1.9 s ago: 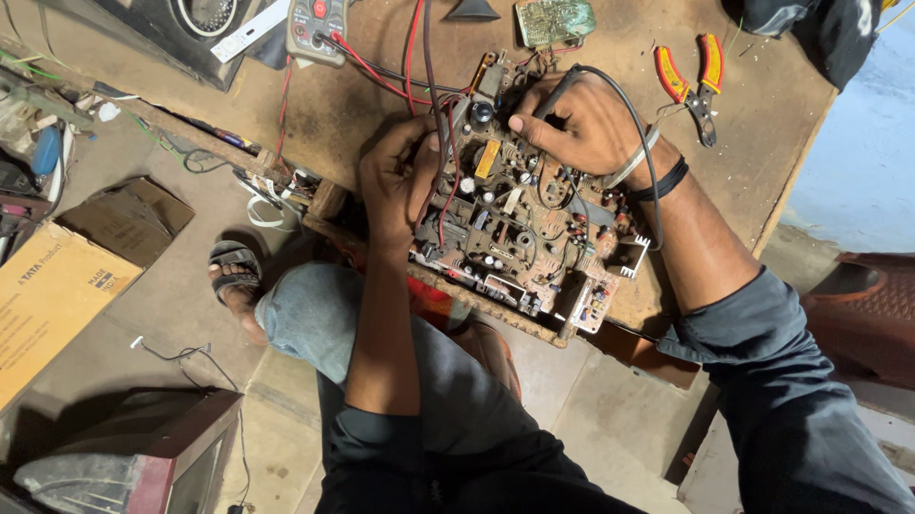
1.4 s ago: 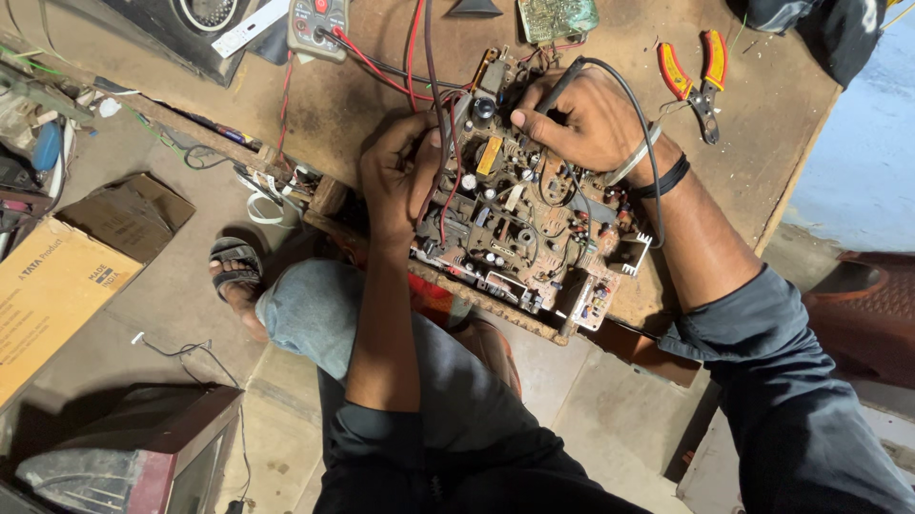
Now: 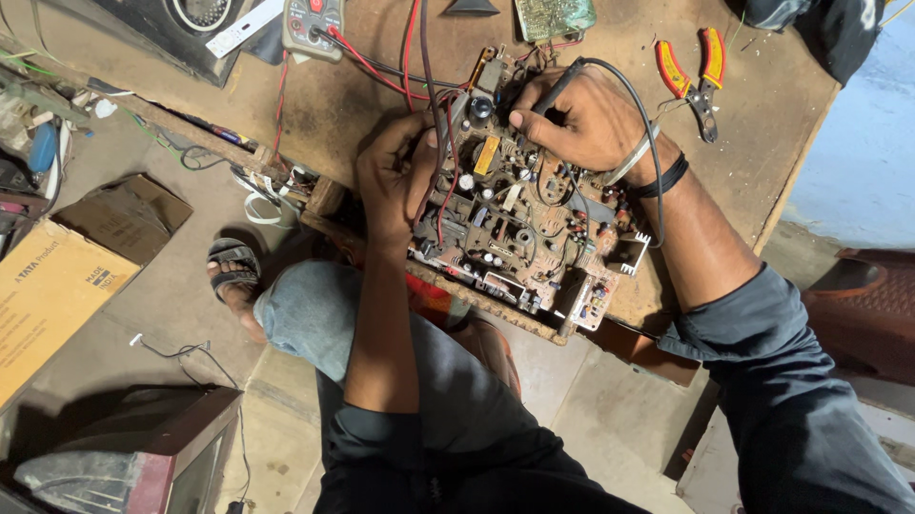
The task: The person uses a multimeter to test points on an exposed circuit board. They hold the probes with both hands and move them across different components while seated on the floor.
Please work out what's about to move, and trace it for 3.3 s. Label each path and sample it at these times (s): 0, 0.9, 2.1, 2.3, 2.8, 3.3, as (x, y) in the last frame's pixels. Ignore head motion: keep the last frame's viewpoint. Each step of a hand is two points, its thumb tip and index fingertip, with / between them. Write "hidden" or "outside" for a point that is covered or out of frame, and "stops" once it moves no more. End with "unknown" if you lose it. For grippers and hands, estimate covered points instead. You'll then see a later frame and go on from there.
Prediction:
black multimeter probe: (556, 89) (603, 57) (572, 79) stops
right hand: (516, 121)/(527, 120) (559, 90)/(560, 88) (529, 109)/(542, 108) (530, 105)/(545, 107) (529, 111)/(548, 114) (528, 113)/(548, 116)

